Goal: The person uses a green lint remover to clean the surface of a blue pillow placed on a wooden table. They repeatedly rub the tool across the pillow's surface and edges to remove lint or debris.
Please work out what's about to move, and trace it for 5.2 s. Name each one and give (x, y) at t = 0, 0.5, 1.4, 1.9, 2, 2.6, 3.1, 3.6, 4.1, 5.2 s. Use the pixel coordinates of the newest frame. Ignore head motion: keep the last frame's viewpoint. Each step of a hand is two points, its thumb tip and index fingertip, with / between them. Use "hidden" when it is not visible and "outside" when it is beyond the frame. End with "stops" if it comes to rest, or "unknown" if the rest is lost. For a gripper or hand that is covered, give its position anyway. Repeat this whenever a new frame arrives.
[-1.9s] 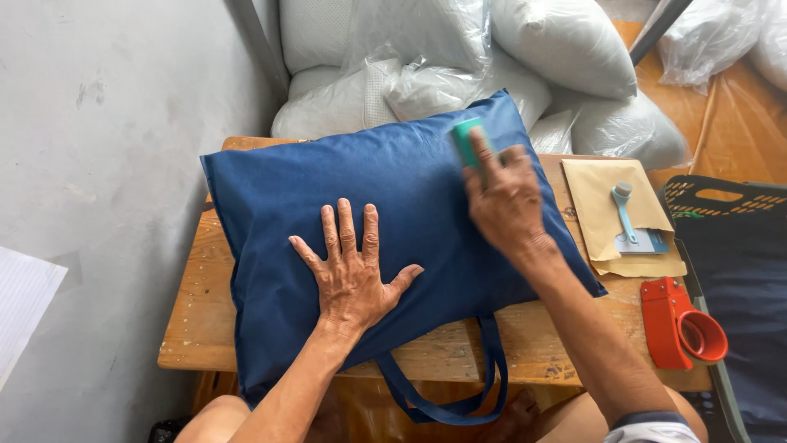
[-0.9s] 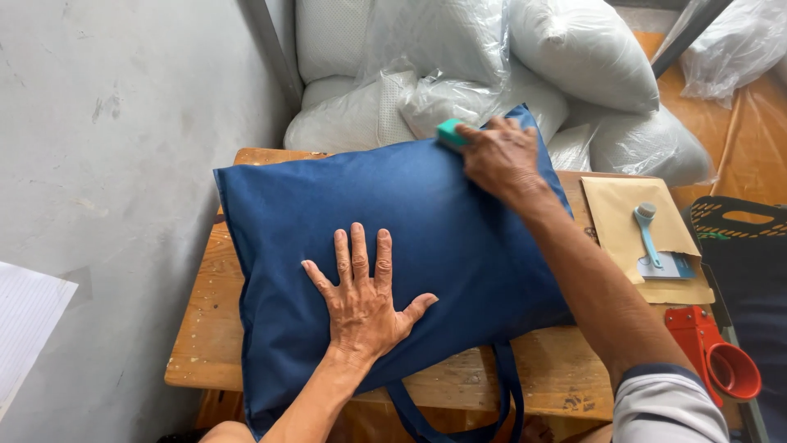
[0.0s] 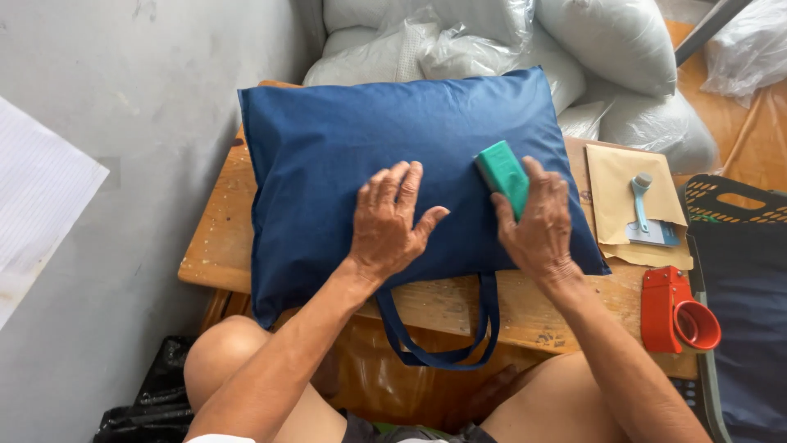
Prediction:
green lint remover: (504, 176) (470, 182) (268, 244) (377, 247) (442, 252) (388, 216) (345, 186) (266, 196) (405, 156) (338, 109)
blue pillow with handles: (406, 182) (406, 182) (428, 181) (424, 183) (424, 179) (425, 181) stops
left hand: (448, 212)/(419, 164) (495, 201)/(444, 161) (285, 250)/(238, 235) (404, 258)/(362, 241) (454, 271)/(445, 247) (414, 231)/(372, 201) (368, 203)/(333, 164) (282, 203)/(237, 181) (421, 181)/(401, 133) (360, 128)/(325, 89)
right hand: (498, 195)/(528, 157) (538, 175)/(532, 151) (527, 178)/(569, 156) (530, 177)/(565, 161) (531, 176)/(566, 161) (550, 183)/(564, 162) (546, 182)/(561, 163) (541, 195)/(559, 174) stops

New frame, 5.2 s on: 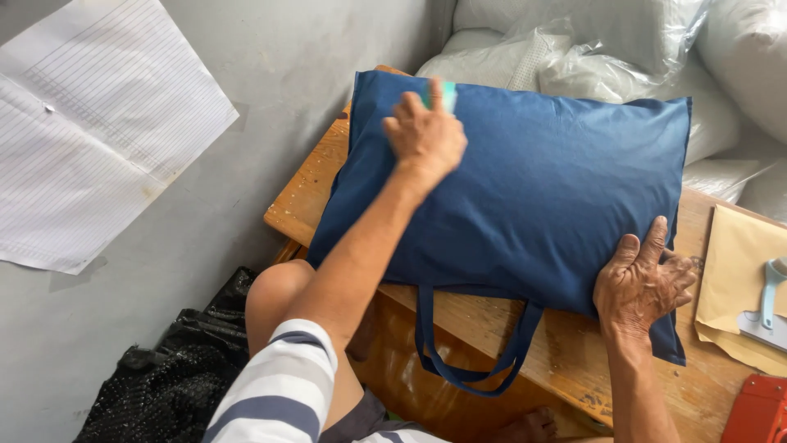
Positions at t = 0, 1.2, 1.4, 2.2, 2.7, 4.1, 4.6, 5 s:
green lint remover: (440, 100) (377, 94) (401, 67) (383, 69) hidden (362, 115) (391, 133) (336, 170)
left hand: (456, 122)/(434, 78) (377, 101)/(366, 87) (409, 78)/(391, 54) (383, 92)/(372, 68) (547, 94)/(530, 85) (361, 121)/(349, 107) (404, 148)/(380, 115) (337, 167)/(343, 169)

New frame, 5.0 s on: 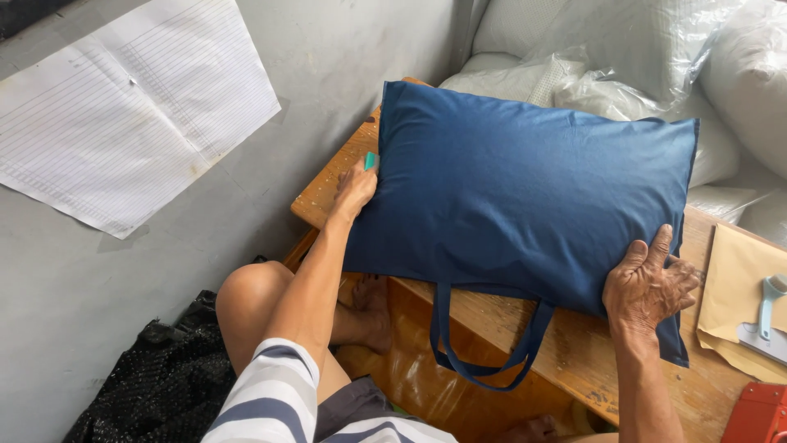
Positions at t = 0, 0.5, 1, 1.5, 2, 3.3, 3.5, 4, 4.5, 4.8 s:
green lint remover: (369, 164) (602, 225) (364, 182) (410, 210) (410, 194) (431, 245) (539, 286) (664, 278) (674, 320) (688, 333)
blue pillow with handles: (523, 199) (520, 198) (528, 199) (528, 201) (523, 199) (545, 205) (545, 205) (550, 196) (539, 192) (529, 191)
left hand: (371, 160)/(373, 164) (595, 254)/(614, 209) (365, 186)/(358, 174) (423, 229)/(404, 192) (426, 208)/(396, 178) (442, 261)/(416, 222) (520, 308)/(526, 264) (470, 259)/(442, 192) (441, 226)/(428, 151) (431, 249)/(398, 231)
right hand: (641, 245)/(668, 228) (643, 244)/(668, 229) (639, 244)/(665, 227) (640, 245)/(667, 228) (644, 246)/(670, 229) (549, 265)/(577, 229) (513, 284)/(499, 273) (612, 269)/(660, 277) (637, 306)/(659, 311) (652, 314)/(674, 322)

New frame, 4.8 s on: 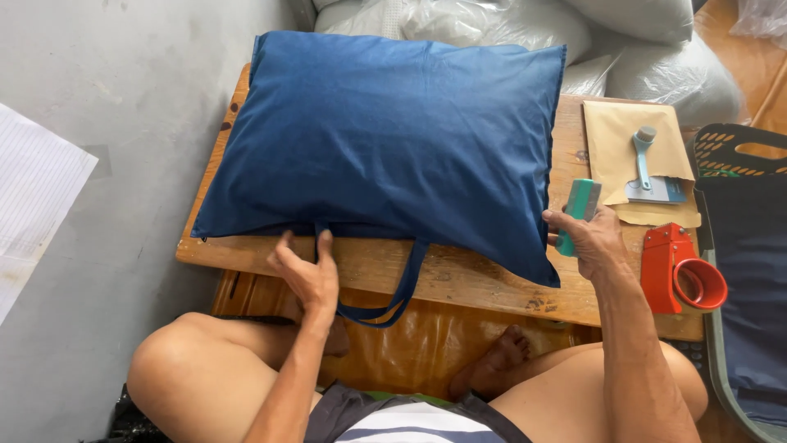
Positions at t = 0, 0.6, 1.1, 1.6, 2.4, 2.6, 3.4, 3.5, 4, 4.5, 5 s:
green lint remover: (578, 215) (574, 192) (607, 192) (506, 203) (529, 295) (537, 271) (461, 254) (459, 275) (474, 257) (499, 187) (528, 275)
left hand: (332, 236)/(290, 233) (417, 296)/(415, 293) (481, 157)/(468, 101) (504, 177)/(507, 120) (506, 175)/(508, 118) (508, 172)/(508, 118) (497, 151)/(506, 117) (497, 150)/(505, 115) (500, 147)/(507, 115) (495, 150)/(505, 119) (499, 155)/(510, 122)
right hand: (545, 212)/(565, 211) (555, 206)/(572, 201) (611, 190)/(608, 168) (504, 217)/(508, 190) (548, 308)/(528, 286) (541, 288)/(537, 251) (475, 267)/(463, 247) (462, 290)/(458, 263) (485, 269)/(474, 245) (509, 200)/(500, 170) (542, 286)/(527, 264)

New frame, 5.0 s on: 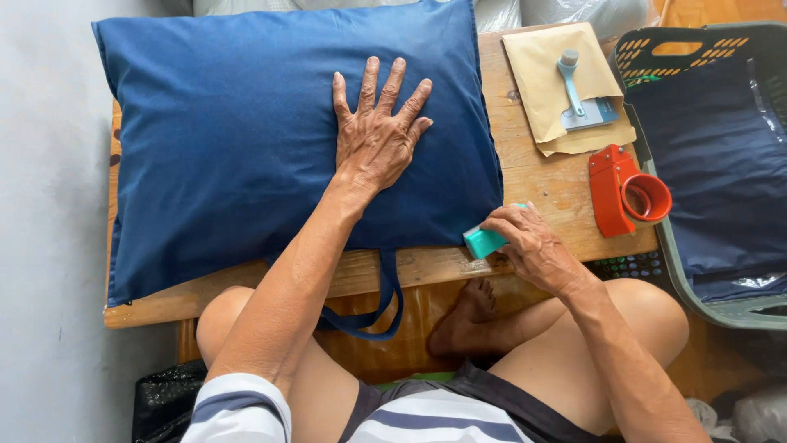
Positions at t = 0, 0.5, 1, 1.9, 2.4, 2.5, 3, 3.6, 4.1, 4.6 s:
green lint remover: (489, 237) (386, 163) (377, 271) (332, 244) (410, 191) (414, 182) (416, 123) (343, 215) (318, 153) (287, 234)
blue pillow with handles: (299, 138) (302, 137) (298, 138) (294, 137) (316, 132) (316, 126) (339, 102) (323, 113) (316, 115) (314, 114)
left hand: (428, 122)/(431, 82) (377, 114)/(364, 64) (377, 110)/(365, 62) (341, 88)/(351, 57) (115, 134)/(133, 155) (123, 127)/(152, 147) (174, 113)/(186, 146) (318, 104)/(299, 48) (287, 84)/(299, 54) (289, 89)/(291, 53)
right hand: (506, 244)/(486, 227) (389, 176)/(394, 143) (387, 280)/(370, 256) (351, 245)/(330, 239) (404, 206)/(422, 167) (406, 195)/(426, 156) (411, 141)/(422, 97) (356, 220)/(339, 206) (323, 168)/(322, 134) (304, 243)/(282, 227)

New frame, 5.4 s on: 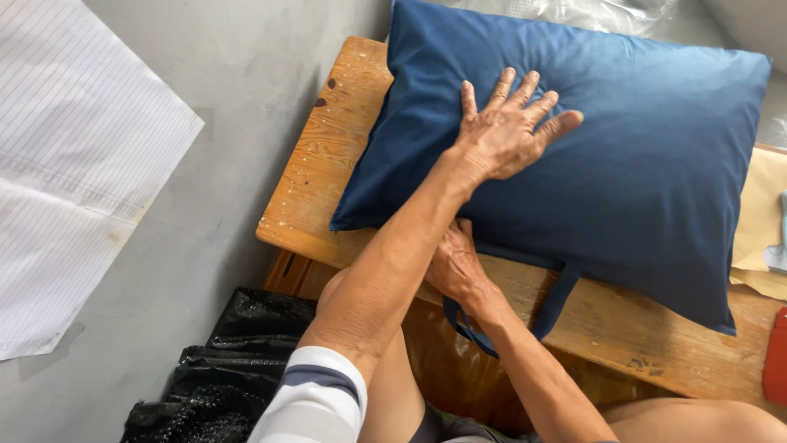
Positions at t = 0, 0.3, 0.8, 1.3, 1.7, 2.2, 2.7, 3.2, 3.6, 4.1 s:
green lint remover: (428, 196) (415, 178) (378, 174) (344, 201) (319, 242) (393, 206) (428, 202) (428, 214) (427, 241) (466, 236)
blue pillow with handles: (559, 150) (548, 154) (529, 146) (527, 145) (529, 143) (531, 148) (551, 146) stops
left hand: (575, 117)/(557, 92) (590, 136)/(552, 84) (593, 149)/(558, 83) (586, 150)/(548, 82) (592, 150)/(554, 81) (594, 141)/(554, 79) (489, 147)/(495, 84) (487, 145)/(490, 84) (489, 147)/(492, 86) (487, 151)/(493, 89)
right hand: (421, 247)/(423, 245) (412, 197)/(427, 168) (371, 190)/(388, 162) (338, 214)/(350, 189) (323, 252)/(321, 226) (400, 226)/(397, 196) (433, 215)/(437, 186) (440, 214)/(429, 210) (432, 255)/(430, 226) (472, 249)/(470, 229)

